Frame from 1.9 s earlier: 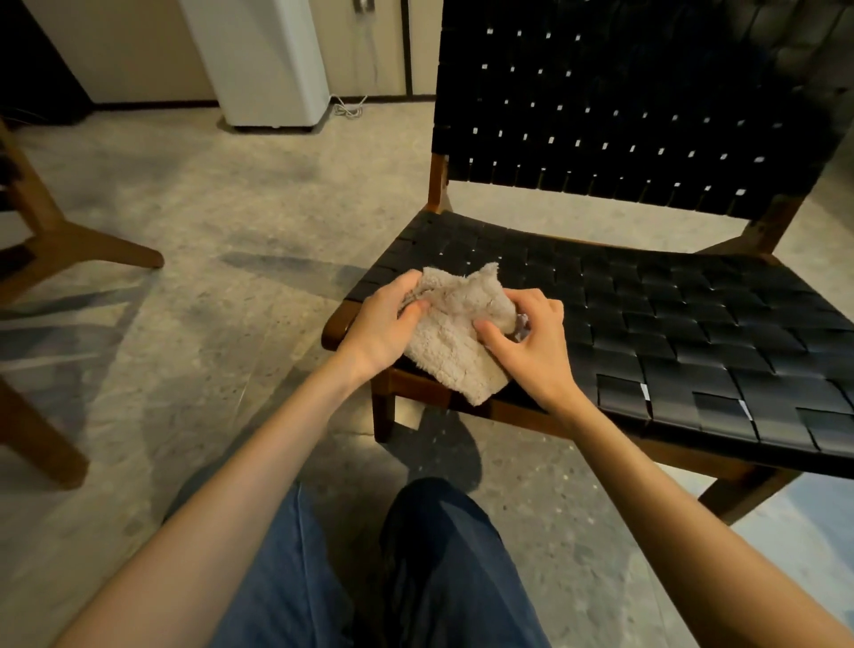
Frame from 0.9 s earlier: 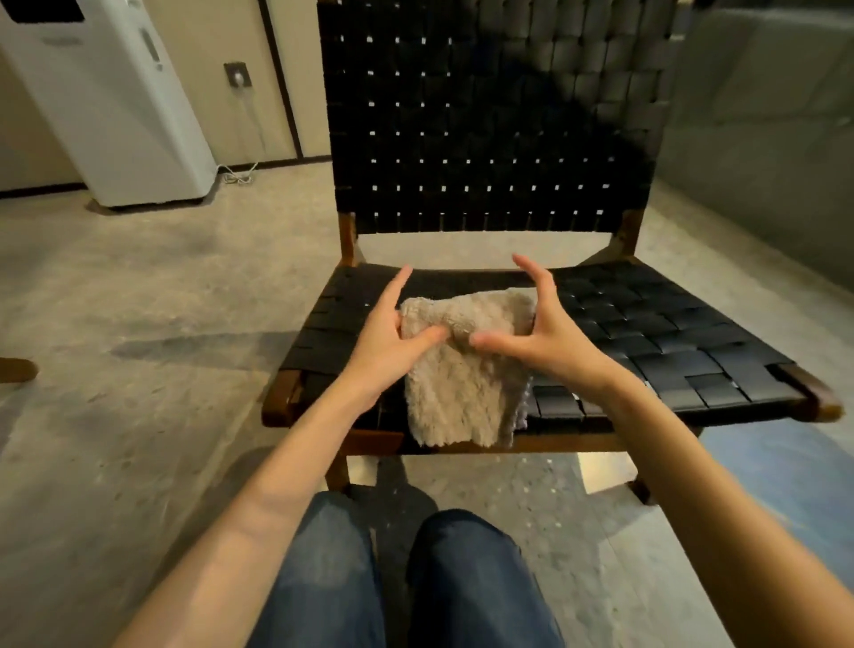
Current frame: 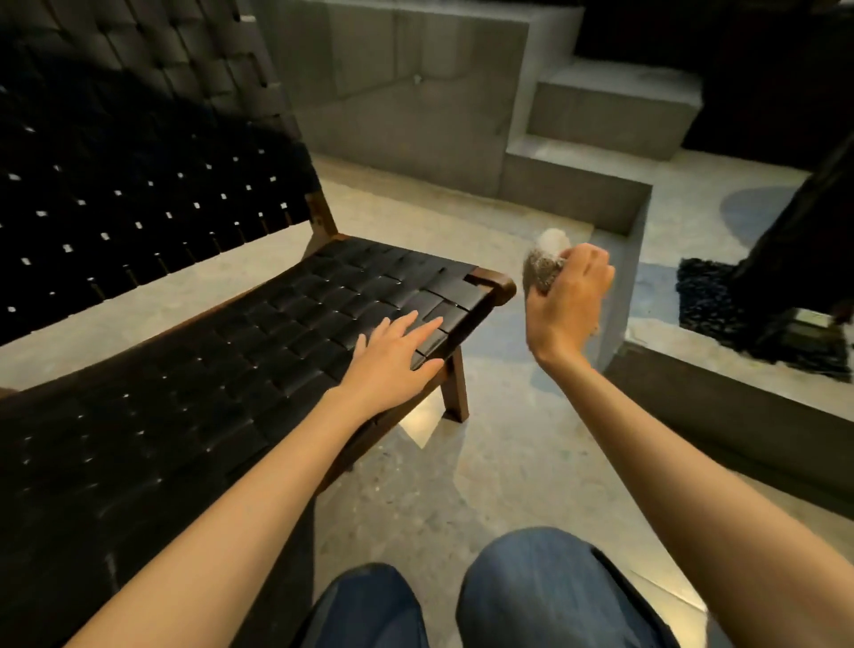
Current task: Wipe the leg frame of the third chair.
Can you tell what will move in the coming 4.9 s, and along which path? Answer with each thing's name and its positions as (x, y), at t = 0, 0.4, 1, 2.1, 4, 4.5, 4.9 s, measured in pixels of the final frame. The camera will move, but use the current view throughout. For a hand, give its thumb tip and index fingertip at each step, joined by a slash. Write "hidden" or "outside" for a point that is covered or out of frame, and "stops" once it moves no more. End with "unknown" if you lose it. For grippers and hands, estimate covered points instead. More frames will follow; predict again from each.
beige fluffy cleaning cloth: (546, 263) (488, 278) (495, 298) (499, 391) (446, 348) (456, 376) (446, 388)
left hand: (441, 357)/(440, 312) (435, 363)/(441, 317) (440, 365)/(443, 318) (464, 405)/(477, 384) (443, 340)/(434, 325) (446, 364)/(453, 346) (423, 386)/(426, 351)
right hand: (537, 280)/(562, 260) (481, 270)/(488, 252) (498, 284)/(507, 270) (505, 383)/(510, 377) (459, 340)/(452, 322) (485, 373)/(474, 361) (444, 355)/(457, 331)

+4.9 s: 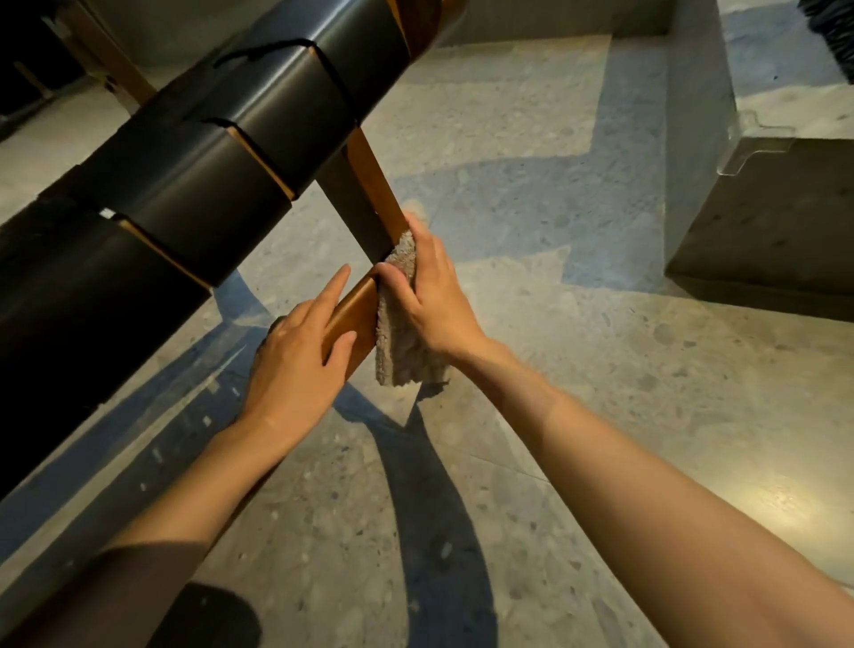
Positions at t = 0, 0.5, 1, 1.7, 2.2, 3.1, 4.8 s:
beige fluffy cleaning cloth: (403, 321) (438, 369) (479, 382) (386, 344) (369, 321) (267, 449) outside
left hand: (355, 327)/(342, 260) (355, 333)/(341, 278) (356, 354)/(349, 288) (319, 277)/(321, 276) (347, 260)/(357, 258) (264, 439)/(262, 378) outside
right hand: (380, 258)/(397, 207) (421, 327)/(426, 292) (440, 333)/(462, 304) (436, 289)/(451, 291) (402, 305)/(427, 296) (290, 439)/(303, 429) outside

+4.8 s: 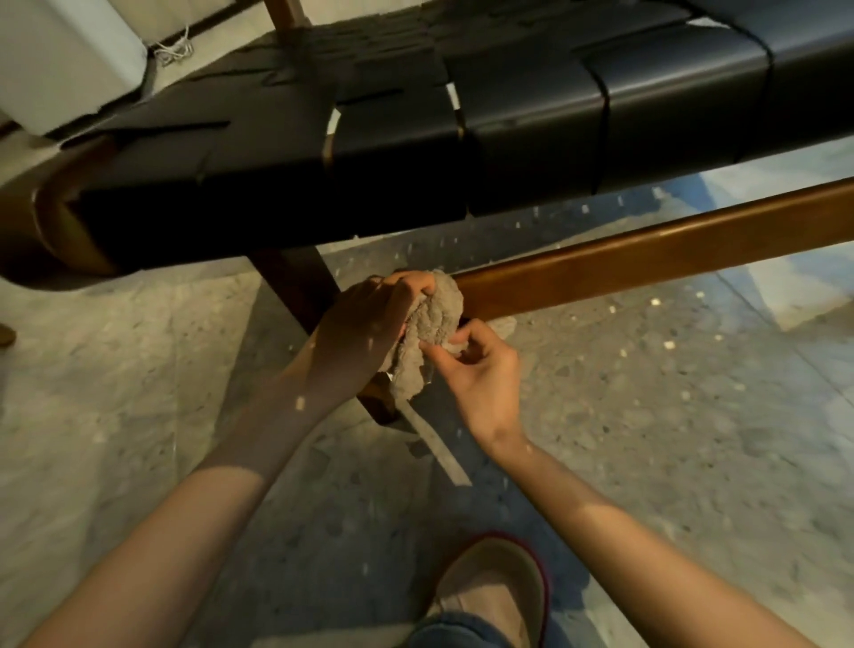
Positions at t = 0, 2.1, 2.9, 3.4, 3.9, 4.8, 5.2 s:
beige fluffy cleaning cloth: (424, 327) (488, 318) (372, 346) (311, 320) (322, 309) (254, 219) (333, 323)
right hand: (424, 342)/(449, 357) (500, 331)/(524, 336) (403, 328)/(408, 310) (307, 329)/(323, 277) (317, 321)/(321, 298) (281, 276)/(272, 245) (339, 361)/(330, 297)

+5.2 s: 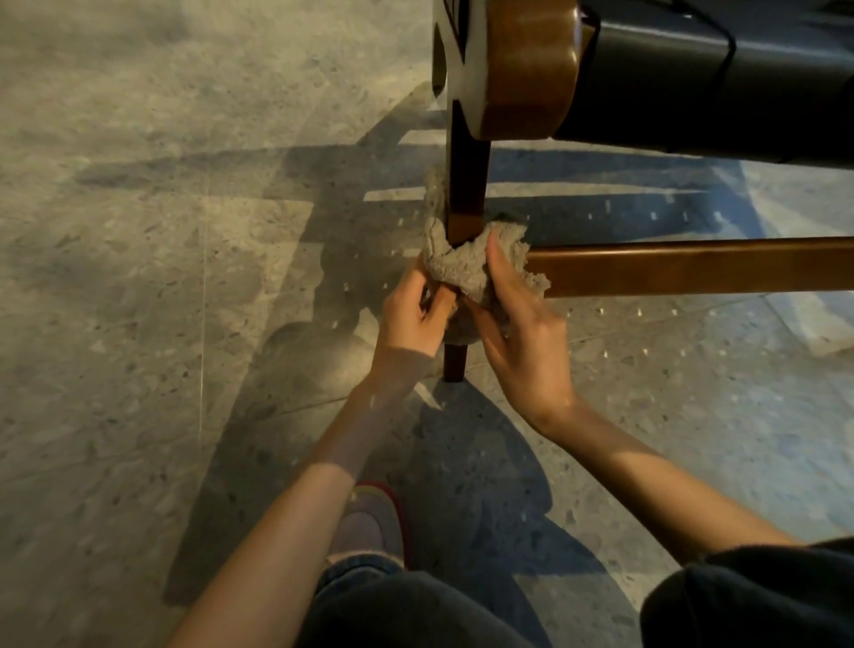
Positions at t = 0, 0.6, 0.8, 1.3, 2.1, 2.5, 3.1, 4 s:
beige fluffy cleaning cloth: (471, 267) (457, 319) (456, 322) (458, 316) (462, 305) (455, 342) (418, 271) (443, 151)
left hand: (446, 288)/(446, 263) (452, 323)/(445, 284) (444, 333)/(442, 300) (448, 325)/(446, 290) (454, 301)/(455, 278) (448, 336)/(438, 309) (373, 253)/(381, 220) (408, 72)/(423, 98)
right hand: (478, 306)/(498, 238) (462, 341)/(471, 295) (454, 345)/(467, 294) (461, 333)/(463, 301) (468, 314)/(462, 323) (466, 343)/(471, 358) (503, 289)/(499, 299) outside

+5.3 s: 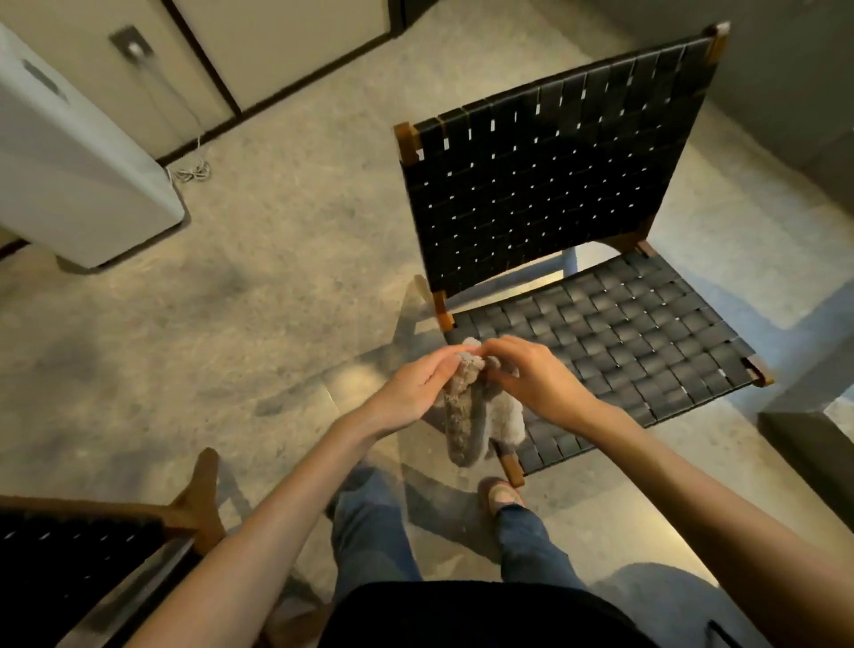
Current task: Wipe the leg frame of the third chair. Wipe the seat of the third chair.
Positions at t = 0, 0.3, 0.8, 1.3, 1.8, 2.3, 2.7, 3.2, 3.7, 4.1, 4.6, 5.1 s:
beige fluffy cleaning cloth: (478, 405) (384, 337) (424, 282) (467, 280) (455, 366) (507, 456) (522, 474) (491, 436) (497, 459) (468, 393) (467, 399) (457, 384)
left hand: (462, 357)/(478, 345) (376, 327)/(382, 318) (409, 250)/(418, 245) (469, 247)/(483, 255) (439, 334)/(451, 357) (478, 392)/(498, 399) (468, 400)/(492, 406) (466, 383)/(483, 388) (454, 363)/(472, 369) (446, 344)/(462, 352) (444, 340)/(462, 349) (442, 332)/(460, 343)
right hand: (487, 370)/(472, 358) (416, 323)/(407, 314) (443, 303)/(447, 290) (493, 289)/(490, 295) (469, 388)/(469, 400) (496, 416)/(518, 432) (525, 470)/(537, 487) (487, 416)/(502, 423) (497, 444)/(502, 471) (469, 375)/(476, 402) (471, 378)/(476, 408) (459, 361)/(471, 382)

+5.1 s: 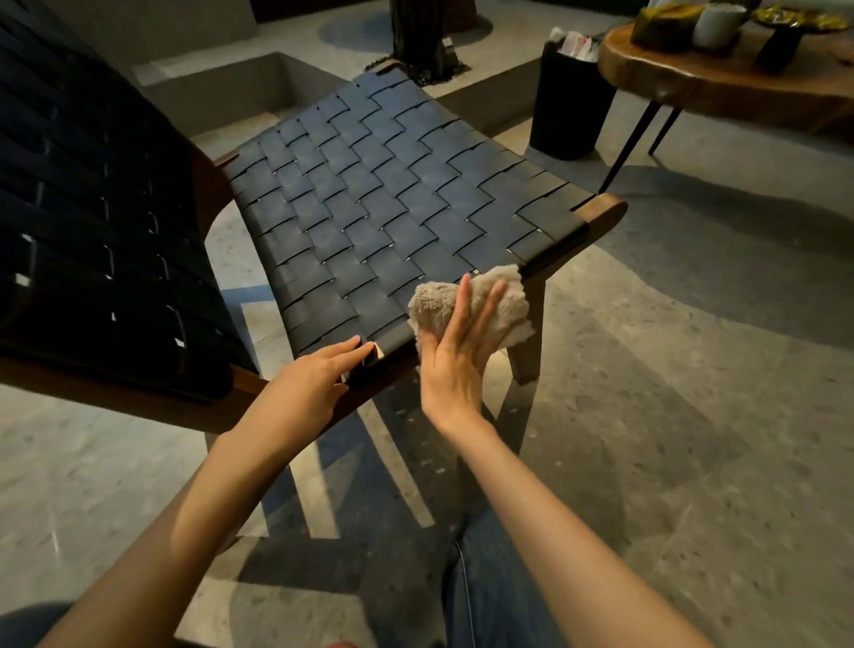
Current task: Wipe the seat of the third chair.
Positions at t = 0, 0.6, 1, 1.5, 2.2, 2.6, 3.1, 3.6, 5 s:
beige fluffy cleaning cloth: (470, 313) (470, 273) (568, 210) (431, 311) (284, 390) (274, 390) (51, 332) outside (483, 391)
left hand: (345, 379)/(374, 326) (380, 363)/(383, 309) (403, 352)/(422, 304) (358, 407)/(354, 343) (207, 421)/(172, 397) (117, 395)/(71, 366) outside outside (465, 367)/(456, 361)
right hand: (415, 321)/(464, 274) (461, 311)/(452, 276) (541, 229)/(547, 208) (411, 348)/(402, 315) (276, 404)/(262, 361) (279, 393)/(273, 368) (33, 304)/(28, 259) outside (492, 361)/(480, 350)

